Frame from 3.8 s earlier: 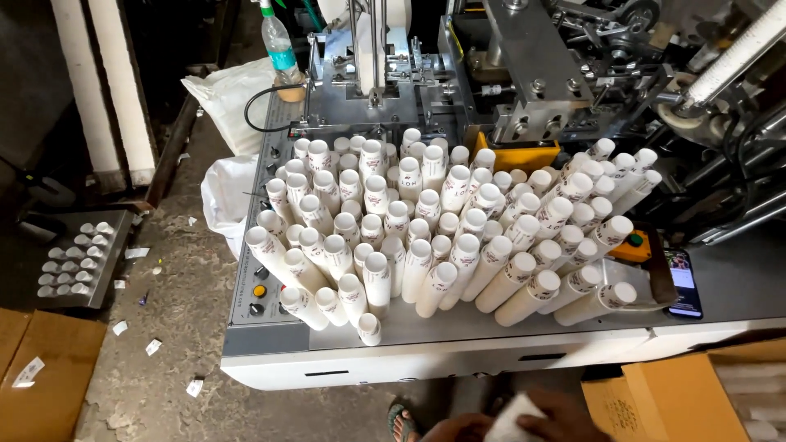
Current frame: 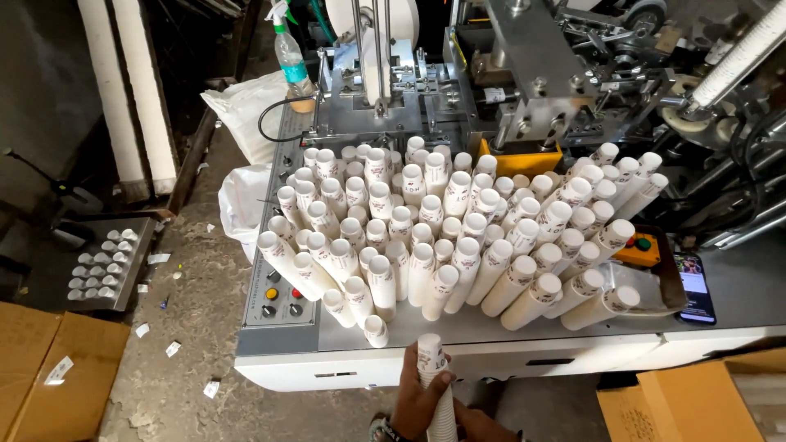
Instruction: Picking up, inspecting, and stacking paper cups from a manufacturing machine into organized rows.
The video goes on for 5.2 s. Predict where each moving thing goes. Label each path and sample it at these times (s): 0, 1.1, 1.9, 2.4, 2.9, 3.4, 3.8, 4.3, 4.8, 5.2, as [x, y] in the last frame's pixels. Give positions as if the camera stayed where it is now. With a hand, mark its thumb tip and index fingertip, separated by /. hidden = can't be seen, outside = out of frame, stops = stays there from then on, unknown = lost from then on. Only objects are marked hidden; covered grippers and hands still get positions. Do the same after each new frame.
long stack of white paper cups: [436, 390] [460, 408] [437, 397] [427, 386] [427, 378] [420, 426] [311, 344] [332, 268] [346, 287] [361, 354]
small bunch of white paper cups: hidden hidden hidden hidden hidden [478, 362] outside [465, 425] hidden hidden
left hand: [447, 374]/[431, 345] [462, 385]/[459, 371] [453, 387]/[427, 369] [449, 393]/[413, 374] [446, 392]/[410, 374] outside/[425, 411] [348, 344]/[330, 323] [348, 295]/[326, 266] [355, 342]/[340, 318] [376, 417]/[363, 388]

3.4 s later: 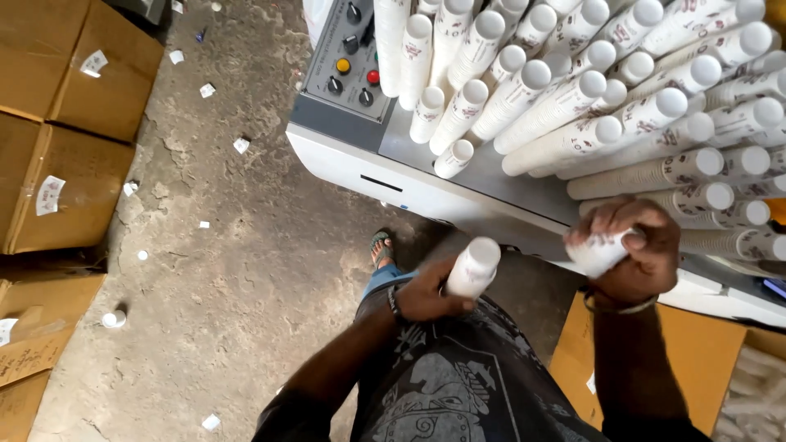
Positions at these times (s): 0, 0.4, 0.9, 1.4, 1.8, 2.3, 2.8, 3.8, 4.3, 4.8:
long stack of white paper cups: [470, 273] [390, 146] [440, 63] [433, 97] [452, 183] [518, 253] [512, 232] [495, 249] [553, 265] [624, 285]
small bunch of white paper cups: [602, 252] [480, 306] [491, 282] hidden hidden hidden hidden hidden hidden hidden
left hand: [472, 302]/[479, 262] [431, 164]/[422, 132] [444, 107]/[434, 56] [419, 164]/[411, 132] [420, 243]/[416, 212] [514, 286]/[523, 232] [509, 275]/[505, 213] unknown
right hand: [630, 235]/[610, 235] [475, 268]/[478, 293] [496, 289]/[498, 262] outside [431, 184]/[487, 79] [539, 233]/[553, 206] [521, 229]/[526, 194] [528, 236]/[532, 217] unknown

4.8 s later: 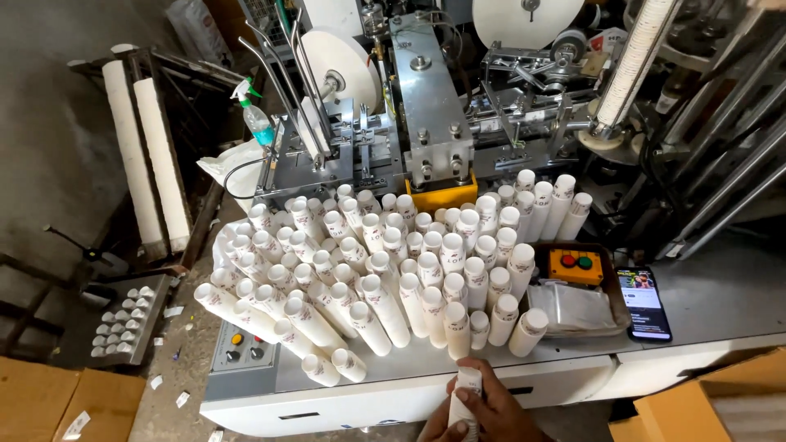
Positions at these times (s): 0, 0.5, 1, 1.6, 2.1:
long stack of white paper cups: [464, 405] [478, 398] [426, 413] [358, 417] [352, 434]
left hand: [463, 423]/[473, 387] [468, 408]/[472, 382] [424, 426]/[425, 410] [361, 430]/[366, 408] [348, 430]/[353, 413]
right hand: [462, 390]/[458, 368] [478, 395]/[474, 368] [427, 418]/[426, 367] [353, 410]/[358, 360] [391, 392]/[397, 365]

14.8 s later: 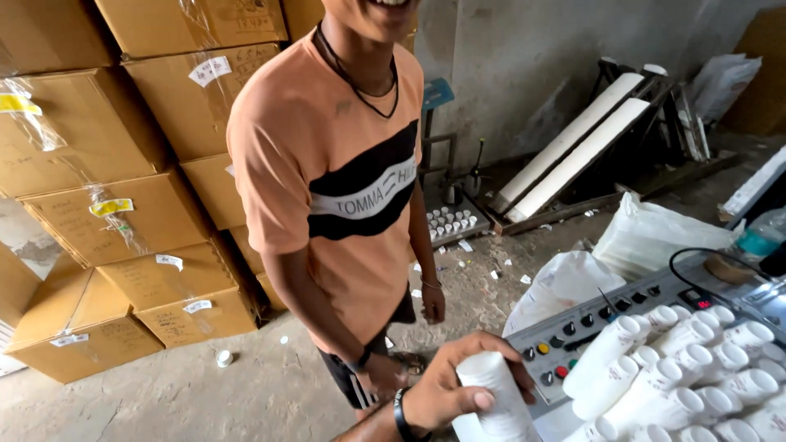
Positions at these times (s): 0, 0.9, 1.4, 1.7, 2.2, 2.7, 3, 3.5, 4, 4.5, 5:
long stack of white paper cups: [497, 399] outside outside outside outside outside outside outside outside outside outside
left hand: [491, 397]/[519, 359] outside outside outside outside outside outside outside outside outside outside

